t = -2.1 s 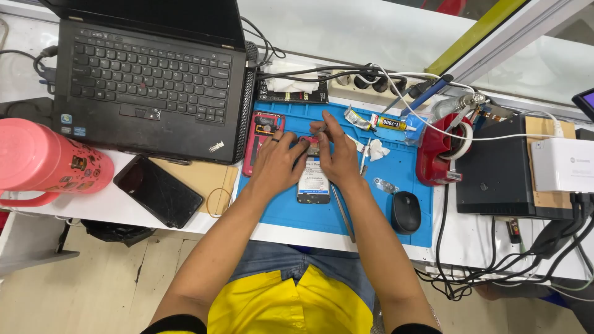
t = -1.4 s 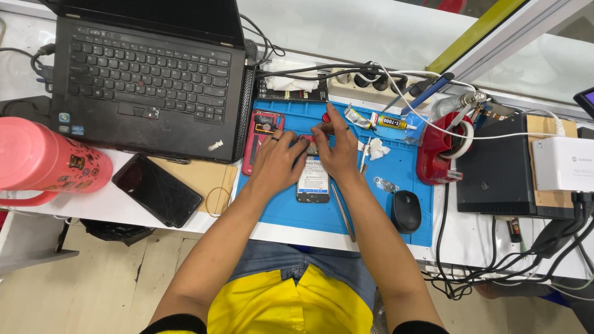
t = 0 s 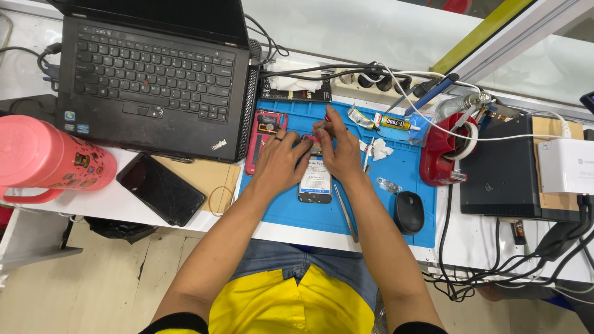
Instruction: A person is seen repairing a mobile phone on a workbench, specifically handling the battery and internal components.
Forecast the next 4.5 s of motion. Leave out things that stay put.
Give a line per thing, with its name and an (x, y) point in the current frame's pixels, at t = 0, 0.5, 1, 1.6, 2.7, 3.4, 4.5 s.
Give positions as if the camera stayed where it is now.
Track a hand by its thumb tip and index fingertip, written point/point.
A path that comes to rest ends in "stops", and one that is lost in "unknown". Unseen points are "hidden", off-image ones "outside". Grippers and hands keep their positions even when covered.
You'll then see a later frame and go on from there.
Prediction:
silver precision screwdriver with red cap: (325, 127) (325, 126) (324, 127) (341, 123) (284, 130) (316, 124) (332, 129)
left hand: (307, 154)/(310, 145) (307, 155)/(310, 145) (307, 154)/(310, 145) (307, 155)/(311, 143) (238, 124)/(238, 115) (283, 136)/(284, 129) (304, 143)/(305, 143)
right hand: (323, 130)/(330, 107) (324, 130)/(331, 106) (322, 130)/(325, 108) (337, 128)/(358, 106) (285, 135)/(295, 104) (317, 124)/(338, 98) (332, 130)/(360, 110)

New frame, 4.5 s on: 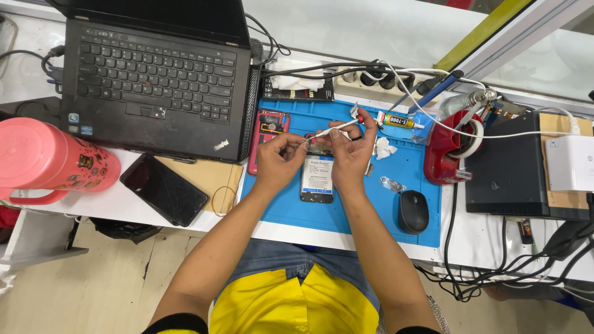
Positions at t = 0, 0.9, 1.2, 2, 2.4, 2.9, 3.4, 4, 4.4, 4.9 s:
silver precision screwdriver with red cap: (334, 129) (347, 127) (345, 130) (346, 130) (335, 134) (329, 138) (352, 192) stops
left hand: (306, 144)/(307, 143) (310, 147)/(309, 146) (309, 145)/(309, 145) (307, 145)/(309, 144) (307, 144)/(308, 142) (311, 154)/(310, 152) (331, 195)/(331, 197) (324, 199)/(330, 196) stops
right hand: (335, 130)/(362, 110) (349, 127)/(380, 109) (345, 131)/(377, 110) (343, 135)/(376, 113) (332, 139)/(356, 118) (333, 143)/(350, 115) (355, 195)/(376, 179) (356, 198)/(376, 184) (355, 198)/(374, 184) (352, 198)/(368, 185)

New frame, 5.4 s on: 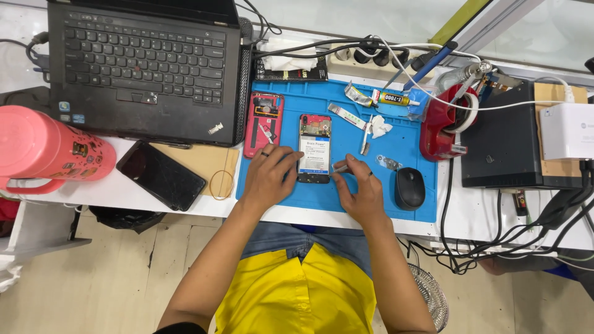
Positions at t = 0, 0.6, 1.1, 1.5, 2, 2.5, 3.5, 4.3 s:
left hand: (292, 163)/(301, 156) (291, 164)/(298, 160) (291, 163)/(299, 159) (291, 163)/(299, 159) (292, 162)/(299, 158) (292, 163)/(299, 159) (300, 199)/(305, 191) (297, 198)/(302, 193)

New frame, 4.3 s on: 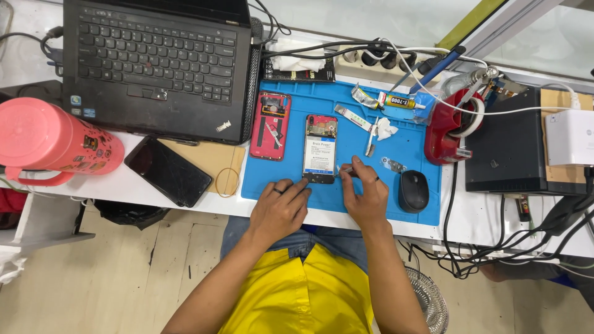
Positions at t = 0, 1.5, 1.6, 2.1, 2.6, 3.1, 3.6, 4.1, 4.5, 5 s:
silver precision screwdriver with red cap: (345, 169) (280, 117) (281, 116) (302, 125) (349, 163) (358, 170) (356, 171) (347, 172) (342, 174) (341, 173)
left hand: (304, 198)/(310, 193) (303, 198)/(308, 193) (303, 198)/(307, 193) (300, 196)/(308, 189) (316, 172)/(315, 167) (316, 173)/(317, 171) (315, 174)/(318, 172) (320, 178)/(326, 175) (315, 183)/(324, 176) (313, 182)/(324, 177)
right hand: (346, 173)/(354, 158) (285, 116)/(293, 90) (284, 118)/(293, 91) (306, 126)/(326, 103) (353, 168)/(381, 151) (362, 174)/(394, 157) (359, 174)/(388, 158) (348, 175)/(368, 159) (345, 179)/(358, 165) (342, 178)/(354, 165)

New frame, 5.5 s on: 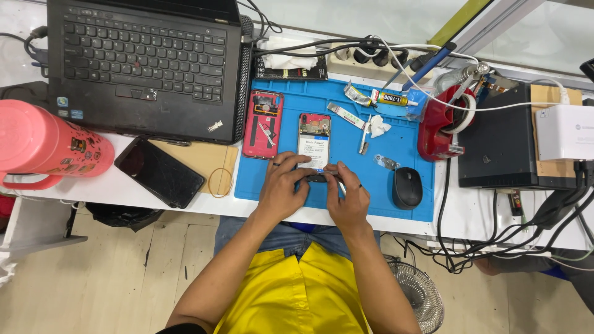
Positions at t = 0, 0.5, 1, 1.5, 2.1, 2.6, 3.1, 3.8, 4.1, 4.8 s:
silver precision screwdriver with red cap: (329, 170) (322, 168) (322, 170) (320, 170) (319, 170) (319, 171) (318, 172) (321, 169) stops
left hand: (303, 178)/(315, 173) (292, 187)/(302, 179) stops
right hand: (331, 176)/(340, 163) (321, 173)/(323, 156) (317, 172)/(328, 157) (322, 174)/(326, 161) (317, 172)/(325, 163) (315, 175)/(320, 166) (317, 175)/(321, 165) (322, 173)/(330, 158) stops

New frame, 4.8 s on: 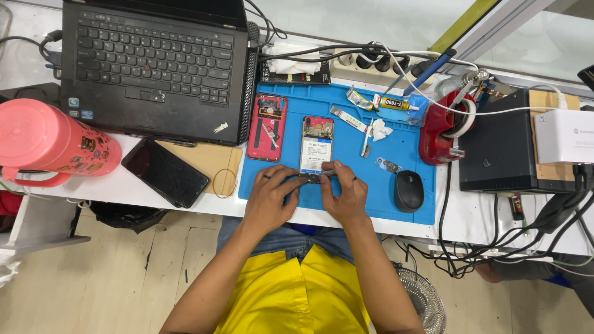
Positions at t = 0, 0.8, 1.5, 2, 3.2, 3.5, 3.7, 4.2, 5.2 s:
silver precision screwdriver with red cap: (327, 173) (349, 160) (281, 114) (277, 111) (278, 110) (279, 111) (281, 110) (334, 132) (341, 138)
left hand: (296, 189)/(305, 181) (297, 189)/(307, 183) (294, 188)/(300, 184) (294, 188)/(300, 184) (293, 187)/(299, 183) (294, 187)/(299, 183) (294, 188)/(300, 183) (305, 153)/(306, 142) (307, 153)/(310, 152)
right hand: (324, 176)/(334, 162) (346, 163)/(374, 145) (282, 121)/(292, 88) (279, 114)/(290, 83) (276, 111)/(293, 84) (276, 112)/(293, 86) (278, 110)/(296, 85) (335, 127)/(363, 107) (340, 135)/(371, 117)

